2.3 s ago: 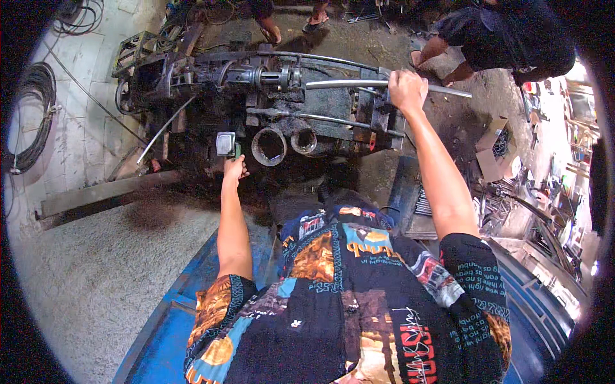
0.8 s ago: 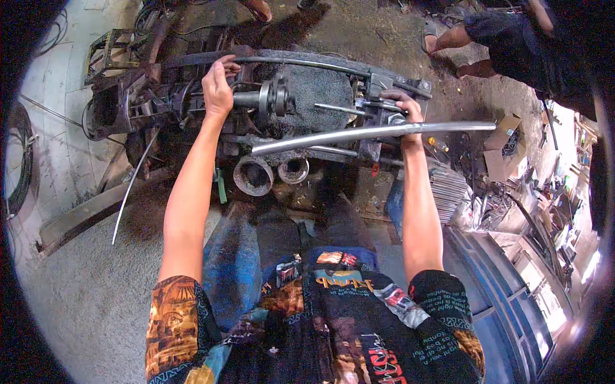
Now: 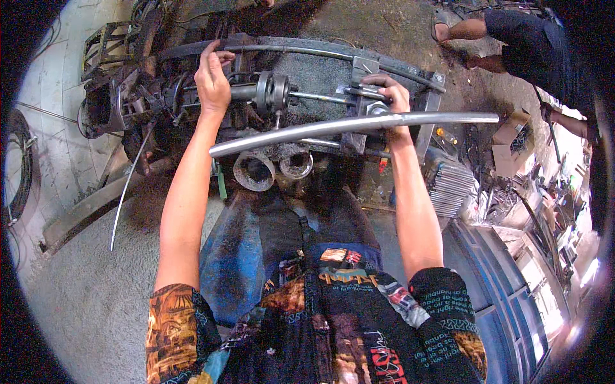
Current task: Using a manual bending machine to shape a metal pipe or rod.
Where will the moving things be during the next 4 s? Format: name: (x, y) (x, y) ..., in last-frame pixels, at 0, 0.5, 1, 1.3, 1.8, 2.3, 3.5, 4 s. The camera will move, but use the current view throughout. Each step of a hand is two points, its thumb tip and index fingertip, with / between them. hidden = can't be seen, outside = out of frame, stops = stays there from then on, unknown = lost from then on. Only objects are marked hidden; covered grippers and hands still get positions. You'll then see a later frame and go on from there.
long steel T-handle bar on sliding clamp: (357, 124) (359, 136) (360, 143) (359, 137) (358, 89) (361, 76) (355, 62) (355, 62)
green switch lever: (221, 183) (221, 183) (221, 183) (221, 183) (221, 183) (225, 175) stops
small wooden-handled brush with red tip: (383, 162) (383, 162) (383, 162) (383, 162) (383, 162) (383, 162) (392, 130) (334, 174)
left hand: (213, 53)/(220, 42) (212, 54)/(223, 41) (213, 53)/(224, 41) (214, 52)/(224, 40) (214, 53)/(216, 43) (235, 173)/(221, 165) (237, 182)/(226, 168) (233, 177)/(227, 167)
right hand: (385, 90)/(368, 86) (385, 91)/(367, 88) (385, 91)/(369, 88) (383, 89)/(368, 89) (389, 89)/(386, 92) (377, 113)/(397, 87) (380, 147)/(387, 144) (339, 184)/(343, 165)

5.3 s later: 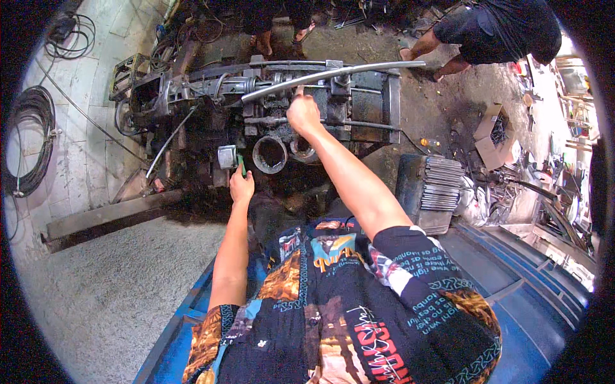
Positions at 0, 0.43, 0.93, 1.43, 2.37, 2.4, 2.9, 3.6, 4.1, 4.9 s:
small wooden-handled brush with red tip: (299, 94) (302, 93) (300, 101) (308, 125) (306, 115) (306, 114) (300, 115) (296, 107) (300, 109) (312, 136)
right hand: (298, 105)/(305, 89) (301, 109)/(307, 94) (301, 120)/(305, 108) (309, 141)/(312, 128) (305, 127)/(308, 115) (305, 126)/(307, 114) (302, 127)/(304, 116) (297, 124)/(301, 113) (299, 121)/(305, 107) (319, 149)/(319, 136)

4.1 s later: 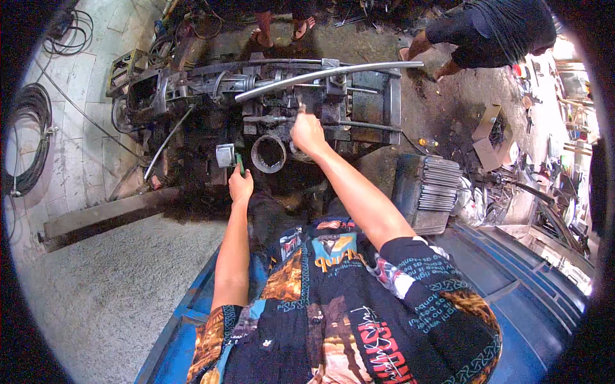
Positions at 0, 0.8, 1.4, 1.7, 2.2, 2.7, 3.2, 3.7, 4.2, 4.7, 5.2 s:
small wooden-handled brush with red tip: (302, 108) (313, 136) (369, 134) (372, 128) (370, 141) stops
right hand: (300, 120)/(306, 106) (319, 149)/(320, 136) (365, 149)/(374, 144) (352, 148)/(361, 138) (317, 60)/(332, 60) stops

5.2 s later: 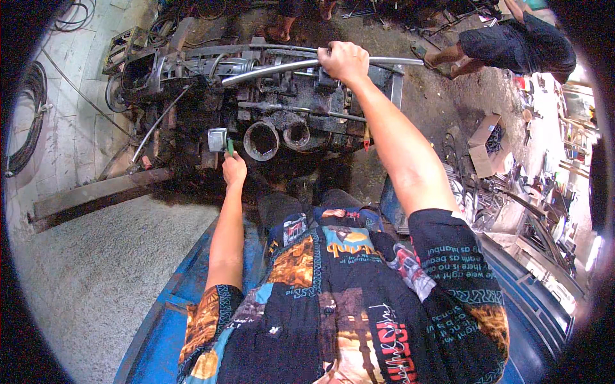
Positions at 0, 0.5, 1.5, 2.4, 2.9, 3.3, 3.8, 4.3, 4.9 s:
long steel T-handle bar on sliding clamp: (323, 61) (322, 63) (314, 60) stops
green switch lever: (230, 148) (232, 151) (239, 156) stops
thin metal rod: (157, 122) (157, 122) (157, 122) (166, 121) (161, 126) (152, 122) (137, 118) (143, 114) (141, 109)
dark metal handwheel: (115, 93) (115, 93) (115, 93) (115, 93) (115, 93) (115, 93) (115, 93) (118, 89) (130, 86)
left hand: (235, 151)/(230, 154) (238, 157)/(233, 160) (208, 169)/(204, 170) (167, 153)/(164, 151) (160, 153)/(157, 152) (157, 132)/(151, 126) (166, 122)/(161, 113) (116, 96)/(111, 88) (124, 82)/(123, 82)
right hand: (320, 49)/(335, 54) (323, 49)/(335, 53) (307, 58)/(315, 50) (168, 111)/(162, 114) (161, 121)/(157, 122) (154, 124)/(154, 125) (138, 126)/(142, 123) (143, 118)/(148, 118) (144, 107)/(142, 111)

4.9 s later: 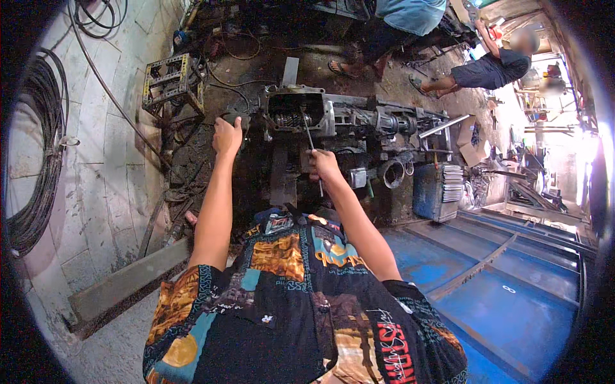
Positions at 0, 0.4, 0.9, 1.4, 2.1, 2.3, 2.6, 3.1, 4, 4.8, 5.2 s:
thin metal rod: (312, 152) (316, 144) (362, 129) (358, 109) (342, 134) (343, 136) (356, 169) (376, 165) (382, 153) (386, 165) (386, 165)
left hand: (239, 117)/(224, 116) (240, 119)/(223, 123) (239, 125)/(223, 127) (238, 116)/(221, 119) (235, 114)/(220, 119) (237, 112)/(222, 115) (236, 121)/(220, 123) (285, 159)/(266, 151) (278, 153)/(261, 151) (300, 167)/(287, 160) (357, 176)/(352, 167)
right hand: (313, 150)/(306, 154) (317, 143)/(312, 147) (363, 131)/(373, 133) (365, 107)/(366, 108) (344, 135)/(352, 141) (344, 137)/(349, 145) (358, 175)/(356, 170) (380, 179)/(380, 172) (384, 163)/(381, 159) (402, 159)/(396, 158) (435, 165)/(434, 162)

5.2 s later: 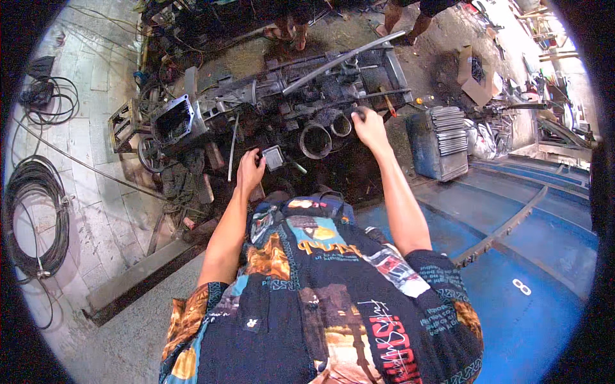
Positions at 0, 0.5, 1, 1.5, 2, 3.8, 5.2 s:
green switch lever: (297, 166) (297, 166) (295, 167) (283, 160) stops
left hand: (263, 158)/(256, 150) (281, 139)/(273, 131) (293, 168)/(287, 175) (287, 158)/(290, 168) (288, 159)/(286, 166) (289, 163)/(279, 160) (289, 165)/(279, 162)
right hand: (353, 114)/(357, 110) (338, 64)/(346, 61) (333, 51)/(342, 52) (334, 51)/(341, 54) (333, 51)/(343, 56) (347, 62)/(345, 52) (349, 60)/(347, 52)

